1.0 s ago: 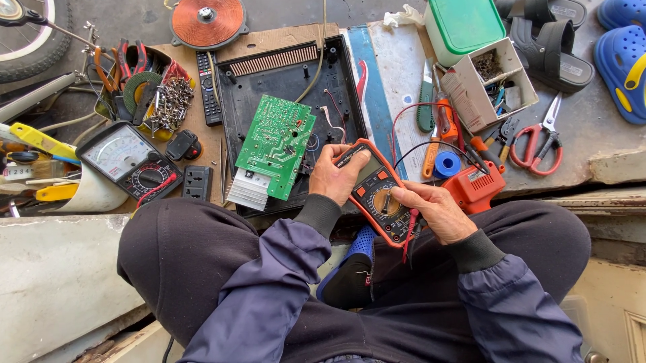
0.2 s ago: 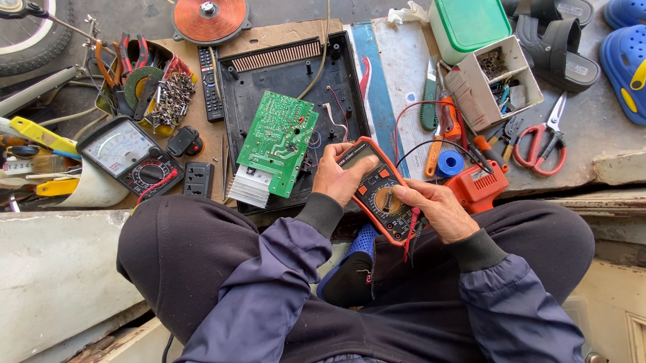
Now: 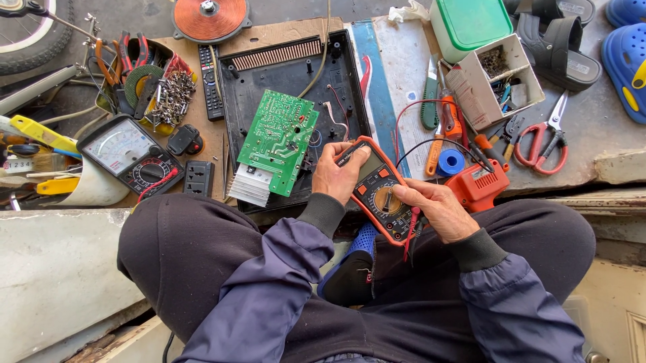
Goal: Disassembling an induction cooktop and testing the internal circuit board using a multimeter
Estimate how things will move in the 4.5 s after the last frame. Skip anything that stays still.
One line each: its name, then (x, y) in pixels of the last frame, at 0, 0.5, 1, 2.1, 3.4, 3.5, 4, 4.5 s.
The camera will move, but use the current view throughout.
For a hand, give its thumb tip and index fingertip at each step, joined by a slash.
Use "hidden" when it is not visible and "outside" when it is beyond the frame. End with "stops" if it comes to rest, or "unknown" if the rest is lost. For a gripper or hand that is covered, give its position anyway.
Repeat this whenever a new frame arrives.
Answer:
orange digital multimeter: (380, 191) (378, 190) (379, 194) (382, 210) (370, 206) (370, 197) (339, 189) (332, 186)
left hand: (371, 150)/(353, 148) (371, 152)/(354, 149) (370, 156)/(351, 154) (369, 180)/(356, 172) (367, 211)/(367, 193) (368, 206)/(355, 192) (337, 184)/(346, 181) (332, 180)/(335, 173)
right hand: (399, 190)/(393, 182) (396, 191)/(390, 183) (399, 192)/(393, 184) (400, 198)/(391, 198) (398, 199)/(382, 188) (398, 196)/(384, 182) (365, 205)/(360, 181) (473, 94)/(473, 66)

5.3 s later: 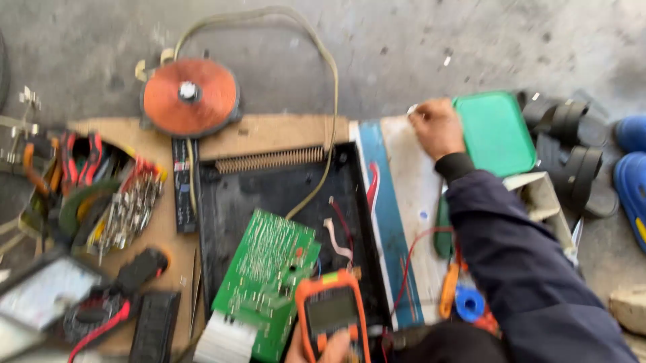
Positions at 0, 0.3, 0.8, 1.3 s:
orange digital multimeter: (334, 328) (338, 335) outside outside
crumpled white tissue: (413, 111) (442, 221) outside outside
left hand: (348, 325)/(329, 300) (356, 331)/(329, 306) outside/(344, 343) outside/(357, 360)
right hand: (413, 118)/(417, 116) (434, 219)/(436, 195) (380, 359)/(379, 350) (405, 344)/(407, 345)

